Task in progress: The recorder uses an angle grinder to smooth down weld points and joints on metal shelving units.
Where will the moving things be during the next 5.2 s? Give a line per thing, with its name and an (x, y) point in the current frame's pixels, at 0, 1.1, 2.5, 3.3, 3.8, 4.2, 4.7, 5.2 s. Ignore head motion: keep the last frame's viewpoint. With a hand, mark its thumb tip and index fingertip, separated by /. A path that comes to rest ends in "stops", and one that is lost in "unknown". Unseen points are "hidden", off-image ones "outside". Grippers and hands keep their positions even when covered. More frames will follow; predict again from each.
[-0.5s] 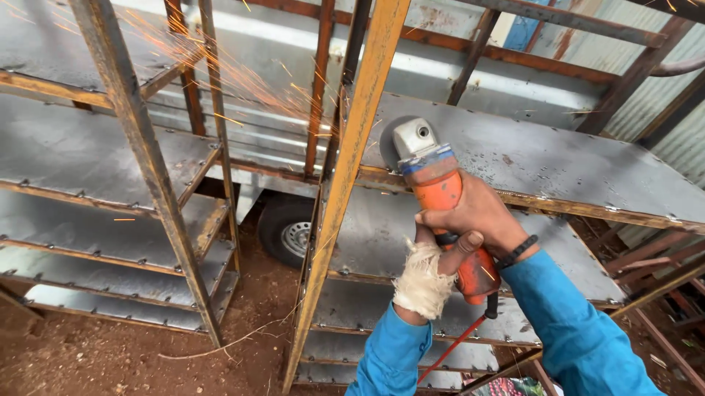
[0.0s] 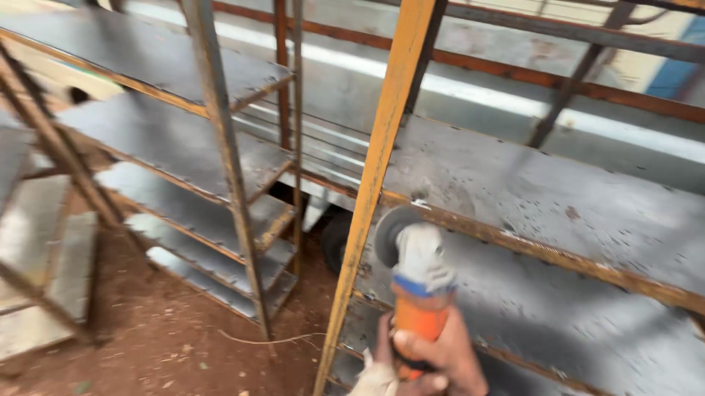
orange angle grinder: (420, 299) (401, 300) (385, 307) (387, 291) (389, 291) (392, 280) (405, 328) outside
left hand: (436, 370)/(404, 304) (411, 349)/(359, 309) (334, 338)/(344, 320) (413, 369)/(349, 316) (420, 372)/(354, 314) (418, 370)/(352, 314) (380, 371)/(370, 350) outside
right hand: (402, 331)/(402, 299) (426, 328)/(388, 309) (414, 324)/(380, 296) (404, 316)/(380, 305) (400, 312)/(377, 314) (400, 302)/(375, 303) (413, 347)/(396, 346) outside

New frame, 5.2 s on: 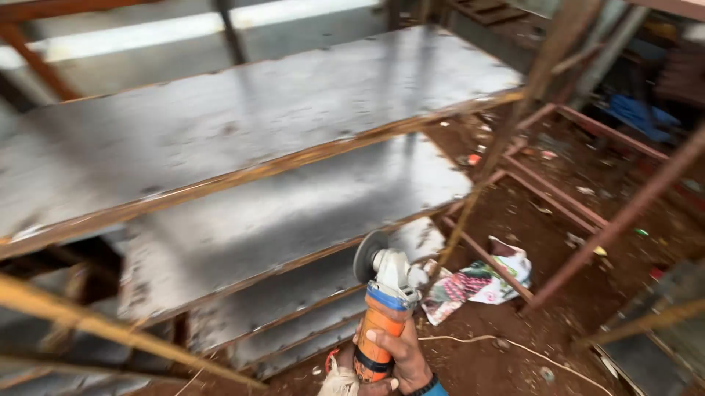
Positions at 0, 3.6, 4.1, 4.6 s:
red power cord: (332, 359) hidden hidden outside

